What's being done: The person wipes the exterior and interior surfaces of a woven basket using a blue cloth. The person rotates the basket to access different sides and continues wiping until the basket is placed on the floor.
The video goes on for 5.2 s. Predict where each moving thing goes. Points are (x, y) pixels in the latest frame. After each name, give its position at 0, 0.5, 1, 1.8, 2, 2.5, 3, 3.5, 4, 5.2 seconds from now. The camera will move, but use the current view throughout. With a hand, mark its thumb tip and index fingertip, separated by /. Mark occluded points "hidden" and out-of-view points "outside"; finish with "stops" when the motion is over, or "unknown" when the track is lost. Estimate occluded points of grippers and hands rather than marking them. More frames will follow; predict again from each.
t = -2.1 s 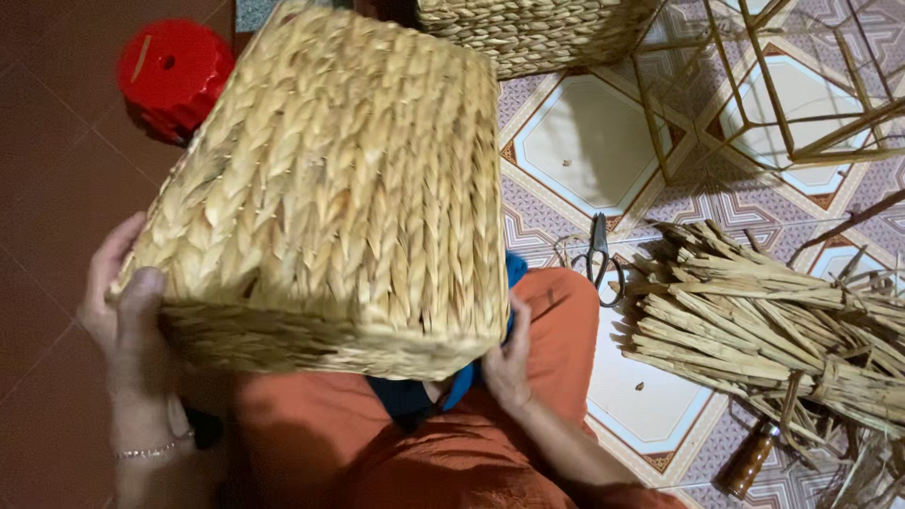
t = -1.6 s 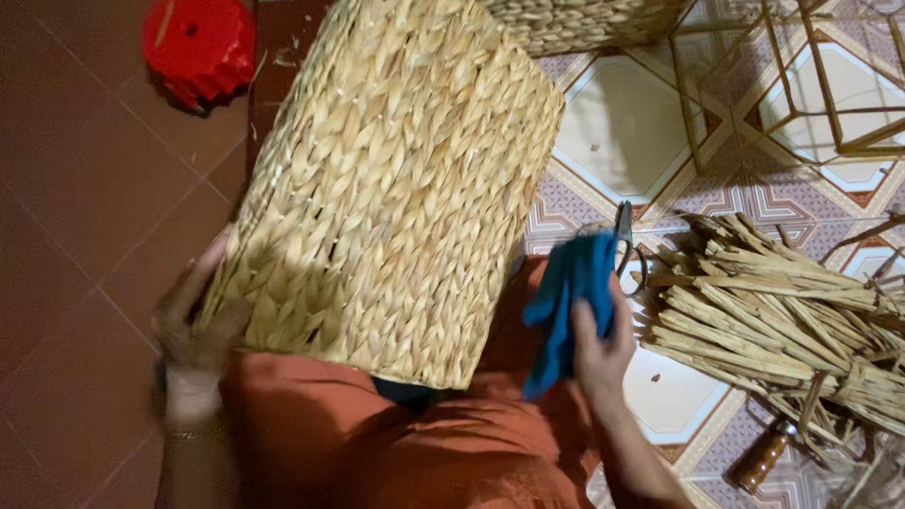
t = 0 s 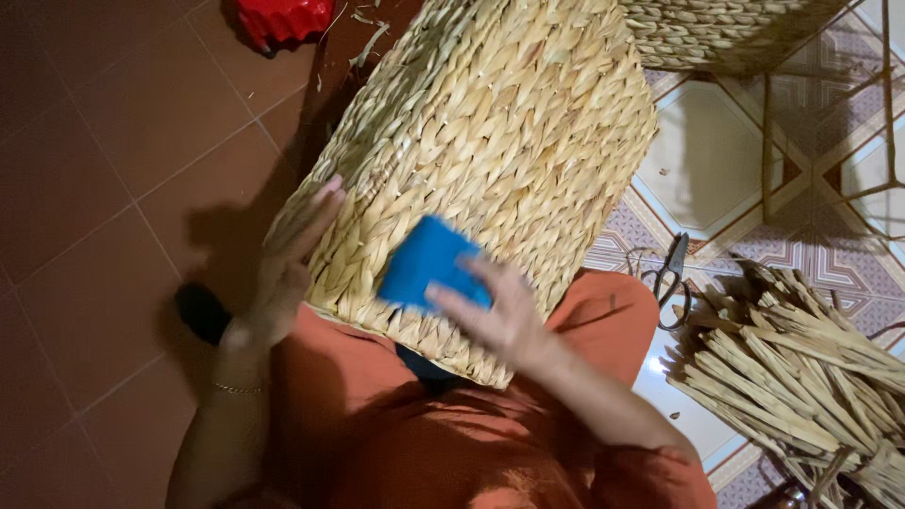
woven rectangular basket: (474, 177) (450, 177) (457, 166) (479, 182) (476, 182) (466, 178) (468, 170) (460, 183) (460, 201) (457, 161)
blue cloth: (430, 266) (544, 40) outside (521, 266) (633, 153) (520, 315) (646, 137) (512, 327) (591, 147) (387, 312)
left hand: (300, 264)/(337, 191) (309, 258)/(333, 189) (325, 263)/(337, 194) (328, 271)/(331, 184) (338, 246)/(325, 174) (312, 238)/(296, 170) (305, 239)/(298, 173) (301, 244)/(304, 169) (269, 259)/(308, 186) (307, 242)/(329, 190)
right hand: (442, 292)/(439, 271) (539, 100)/(546, 64) (534, 52)/(544, 10) (524, 296)/(527, 272) (635, 161)/(659, 131) (519, 341)/(525, 309) (645, 137)/(688, 108) (528, 345)/(524, 317) (577, 190)/(604, 153) (411, 326)/(411, 309)

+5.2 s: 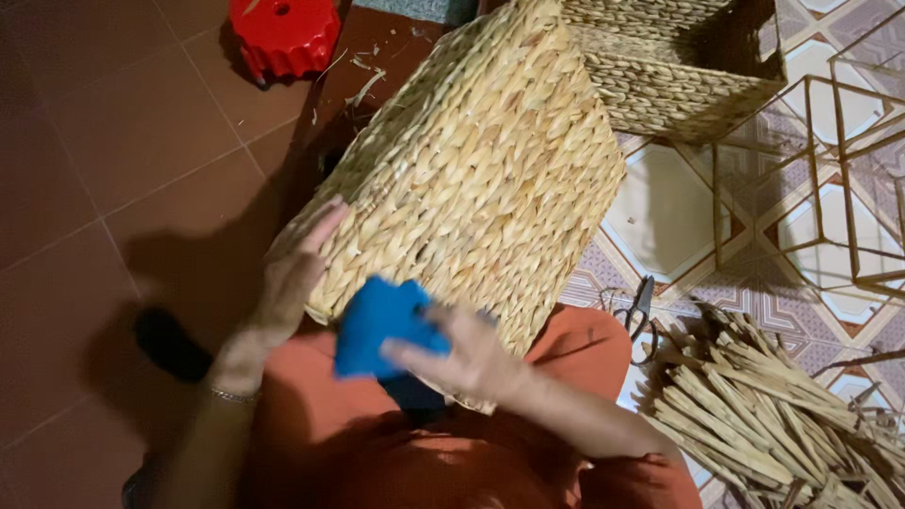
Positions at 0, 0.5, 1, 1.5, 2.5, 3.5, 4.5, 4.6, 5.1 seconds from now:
woven rectangular basket: (460, 198) (441, 210) (447, 206) (459, 217) (503, 183) (501, 195) (508, 195) (512, 198) (518, 206)
blue cloth: (386, 329) (563, 118) (553, 108) (623, 2) (743, 173) (702, 195) (475, 291) (440, 322) (667, 219)
left hand: (318, 257)/(339, 214) (385, 320)/(387, 239) (388, 307)/(394, 235) (398, 337)/(355, 277) (415, 320)/(403, 298) (433, 331)/(424, 286) (433, 333)/(402, 270) (435, 334)/(396, 268) (444, 348)/(413, 291)
right hand: (410, 342)/(407, 329) (549, 162)/(567, 125) (560, 121)/(568, 95) outside (717, 190)/(768, 173) (672, 224)/(697, 190) (495, 331)/(489, 310) (460, 364)/(439, 337) (651, 257)/(658, 227)

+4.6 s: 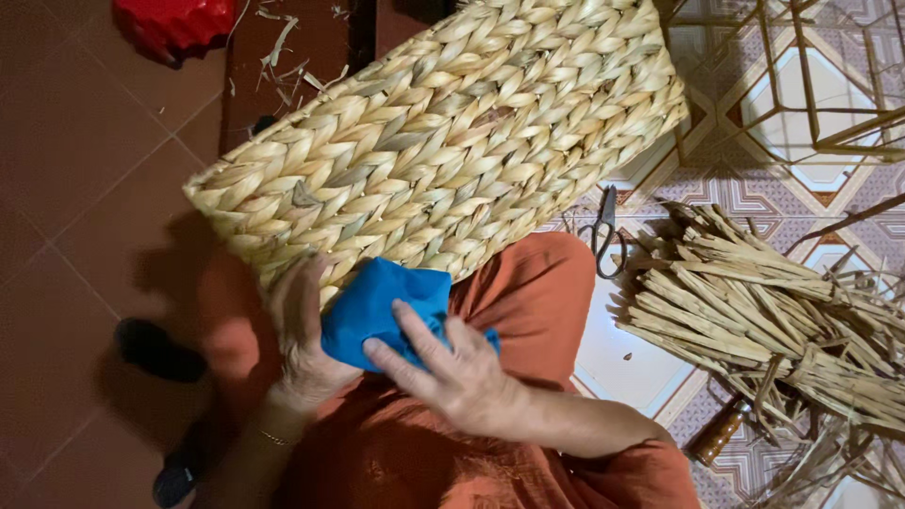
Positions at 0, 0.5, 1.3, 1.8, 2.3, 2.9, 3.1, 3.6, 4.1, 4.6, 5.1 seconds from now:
woven rectangular basket: (438, 148) (442, 161) (447, 151) (455, 137) (443, 148) (448, 158) (459, 147) (450, 157) (446, 165) (440, 163) (446, 153)
blue cloth: (385, 314) (628, 131) (487, 241) (491, 234) (432, 251) (605, 116) (375, 292) (651, 114) (618, 107) (628, 103) (628, 99)
left hand: (391, 321)/(318, 266) (403, 334)/(340, 290) (313, 218)/(300, 199) (299, 195)/(293, 196) (248, 170)/(233, 142) (243, 160)/(245, 166) (240, 159)/(246, 165) (242, 151)/(250, 160) (240, 155)/(241, 156) (462, 234)/(454, 223) (482, 228)/(483, 210)
right hand: (419, 351)/(383, 334) (616, 180)/(618, 143) (501, 272)/(475, 255) (506, 268)/(478, 249) (447, 309)/(430, 282) (603, 163)/(591, 125) (411, 339)/(380, 314) (648, 159)/(646, 127) (602, 151)/(607, 122) (622, 162)/(622, 116) (623, 174)/(622, 117)

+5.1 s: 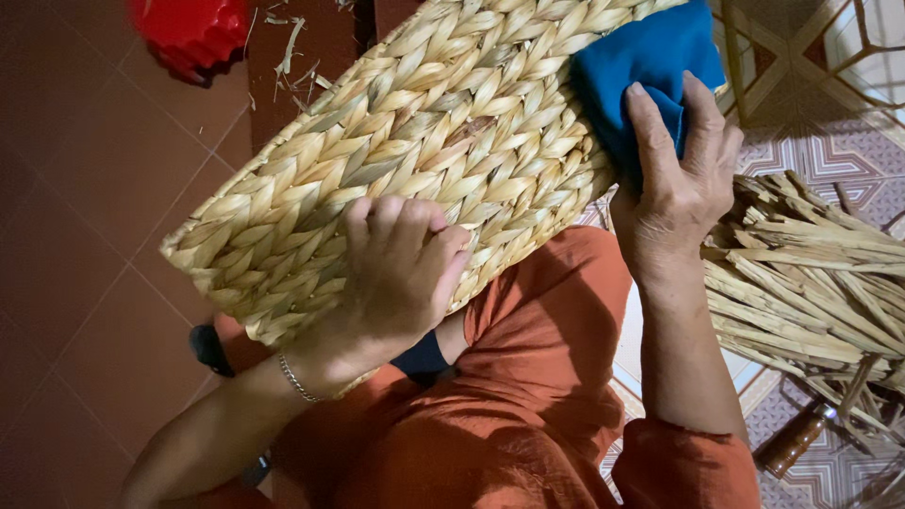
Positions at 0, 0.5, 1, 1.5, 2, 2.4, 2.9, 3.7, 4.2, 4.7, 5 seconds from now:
woven rectangular basket: (424, 170) (423, 169) (424, 168) (458, 166) (446, 196) (472, 201) (452, 230) (468, 225) (481, 213) stops
blue cloth: (645, 78) (646, 76) (646, 80) (509, 176) (673, 38) (357, 236) outside (527, 306) (532, 315) (527, 320) (525, 319)
left hand: (468, 253)/(463, 236) (474, 243)/(473, 232) (458, 252)/(457, 236) (244, 164)/(243, 207) (270, 195)/(263, 228) (283, 204)/(278, 235) (297, 225)/(287, 249) (306, 297)/(295, 305) (433, 276)/(434, 266) (605, 215)/(600, 213) (593, 216)/(583, 213)
right hand: (646, 168)/(636, 104) (642, 162)/(636, 100) (637, 150)/(638, 101) (527, 242)/(497, 205) (654, 91)/(667, 48) (398, 282)/(361, 252) (711, 33)/outside (546, 350)/(522, 332) (541, 353)/(525, 339) stops

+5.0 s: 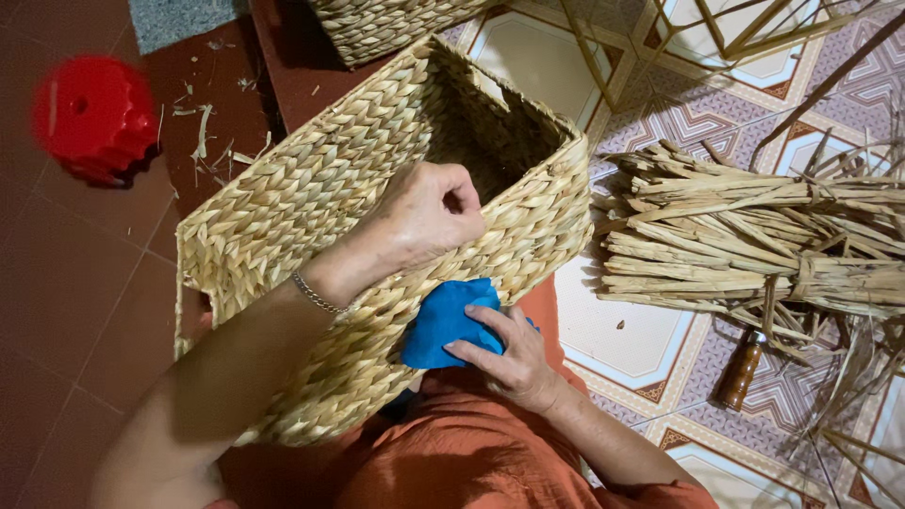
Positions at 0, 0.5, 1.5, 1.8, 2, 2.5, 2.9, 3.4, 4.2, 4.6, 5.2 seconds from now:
woven rectangular basket: (382, 240) (383, 248) (359, 228) (333, 229) (312, 225) (313, 216) (320, 216) (328, 228) (334, 234) (371, 232) (373, 235)
blue cloth: (451, 322) (451, 324) (369, 321) (490, 156) (488, 121) (366, 259) (356, 244) (500, 199) (547, 162) (427, 313) (599, 218)
left hand: (475, 215)/(469, 215) (476, 211)/(466, 218) (311, 304)/(318, 309) (258, 257)/(276, 276) (229, 230)/(241, 248) (225, 204)/(234, 214) (244, 202)/(244, 225) (272, 228)/(273, 248) (345, 316)/(341, 316) (217, 340)/(217, 306) (202, 325)/(196, 277)
right hand: (475, 355)/(450, 345) (475, 359)/(451, 347) (373, 365)/(365, 351) (490, 198)/(493, 171) (482, 197)/(465, 145) (400, 289)/(371, 276) (371, 288)/(347, 267) (505, 233)/(517, 200) (543, 211)/(546, 170) (446, 342)/(419, 338) (595, 196)/(610, 156)

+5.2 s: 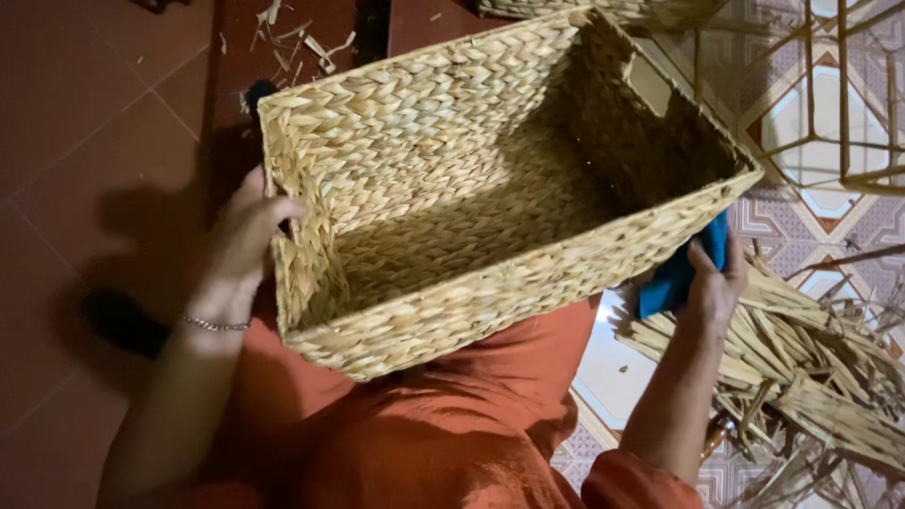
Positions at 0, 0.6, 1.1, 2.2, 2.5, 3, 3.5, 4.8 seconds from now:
woven rectangular basket: (488, 191) (425, 155) (417, 157) (412, 150) (417, 147) (425, 146) (435, 145) (460, 137)
blue cloth: (686, 269) (622, 260) (664, 223) (675, 159) (662, 215) (670, 210) (663, 80) (659, 52)
left hand: (303, 205)/(304, 153) (258, 216)/(184, 112) (277, 241)/(195, 162) (275, 247)/(206, 176) (295, 232)/(212, 152) (278, 235)/(216, 151) (273, 236)/(216, 163) outside
right hand: (694, 247)/(726, 217) (661, 193)/(666, 173) (655, 246)/(679, 213) (664, 196)/(679, 151) (652, 232)/(671, 199) (667, 225)/(687, 179) (631, 100)/(669, 47) (635, 111)/(676, 50)

